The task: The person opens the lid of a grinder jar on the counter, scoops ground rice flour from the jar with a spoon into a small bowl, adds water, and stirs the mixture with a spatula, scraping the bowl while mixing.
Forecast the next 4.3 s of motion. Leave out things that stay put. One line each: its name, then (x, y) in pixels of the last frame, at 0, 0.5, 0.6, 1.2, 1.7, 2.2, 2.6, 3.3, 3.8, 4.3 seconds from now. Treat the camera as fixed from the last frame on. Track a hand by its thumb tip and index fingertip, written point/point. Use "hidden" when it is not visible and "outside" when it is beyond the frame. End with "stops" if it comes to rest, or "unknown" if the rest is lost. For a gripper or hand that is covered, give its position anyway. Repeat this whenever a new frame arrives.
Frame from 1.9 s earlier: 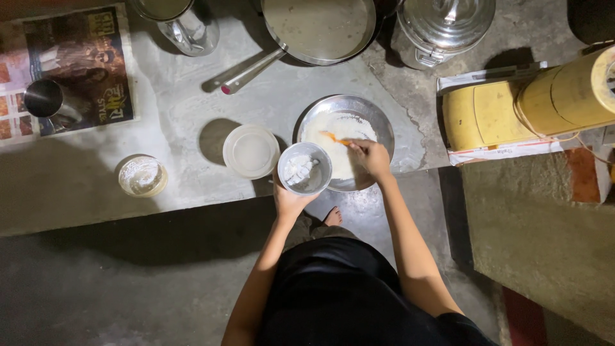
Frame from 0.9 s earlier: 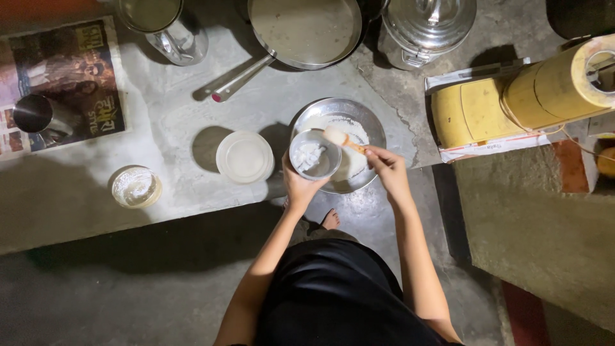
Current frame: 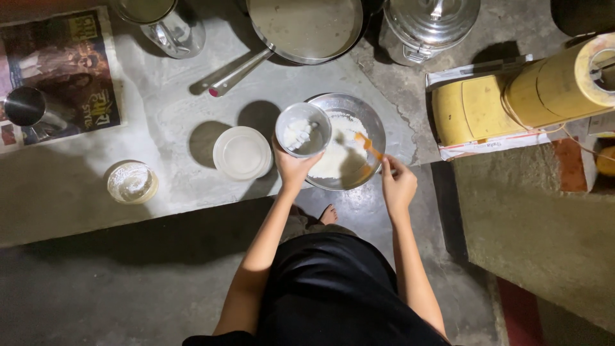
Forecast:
small round flour container: (303, 130) (299, 130) (298, 132) (302, 143) (312, 143) (309, 148) (303, 155) (297, 158) (306, 153) (316, 141)
orange plastic spoon: (371, 148) (335, 162) (328, 158) (351, 139) (332, 143) (347, 138) (371, 135) (334, 152) (343, 143) (341, 140)
left hand: (322, 150)/(282, 127) (319, 150)/(278, 127) (320, 151)/(279, 129) (321, 159)/(279, 138) (329, 161)/(293, 137) (328, 165)/(289, 141) (321, 172)/(282, 148) (317, 174)/(276, 154) (325, 170)/(284, 148) (332, 160)/(294, 136)
right hand: (383, 159)/(383, 155) (348, 165)/(348, 164) (338, 161)/(336, 164) (364, 149)/(359, 147) (352, 156)/(352, 147) (367, 151)/(366, 146) (382, 143)/(383, 140) (342, 155)/(340, 149) (357, 153)/(351, 150) (364, 154)/(362, 146)

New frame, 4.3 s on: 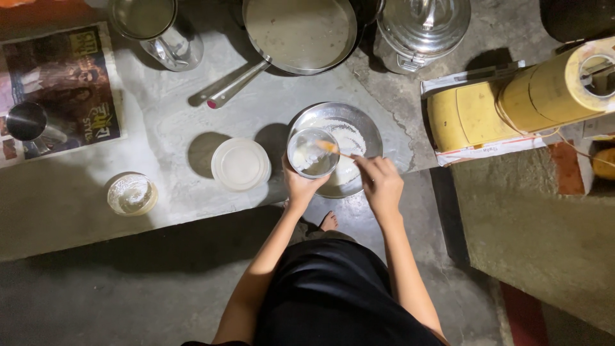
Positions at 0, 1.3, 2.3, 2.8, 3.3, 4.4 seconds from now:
small round flour container: (313, 153) (293, 140) (296, 147) (306, 151) (312, 152) (286, 129)
orange plastic spoon: (337, 152) (355, 177) (329, 159) (354, 144) (326, 161) (332, 136)
left hand: (329, 172)/(291, 148) (315, 160)/(275, 137) (315, 167)/(274, 142) (323, 169)/(283, 145) (327, 171)/(291, 146) (311, 151)/(268, 129)
right hand: (360, 166)/(358, 157) (368, 182)/(370, 180) (336, 162)/(332, 161) (369, 155)/(364, 151) (350, 174)/(341, 163) (342, 141)/(344, 137)

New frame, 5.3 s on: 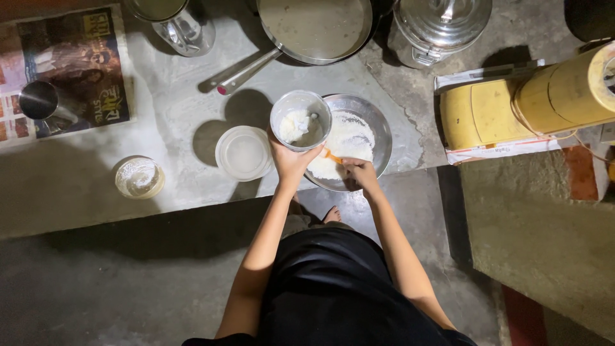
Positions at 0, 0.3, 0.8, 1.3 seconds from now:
small round flour container: (301, 120) (310, 125) (324, 132) (326, 145)
orange plastic spoon: (333, 158) (351, 148) (356, 133) (349, 148)
left hand: (323, 142)/(280, 118) (328, 147)/(283, 119) (339, 154)/(299, 126) (341, 165)/(306, 136)
right hand: (345, 163)/(341, 160) (363, 156)/(359, 152) (378, 149)/(378, 140) (368, 159)/(368, 153)

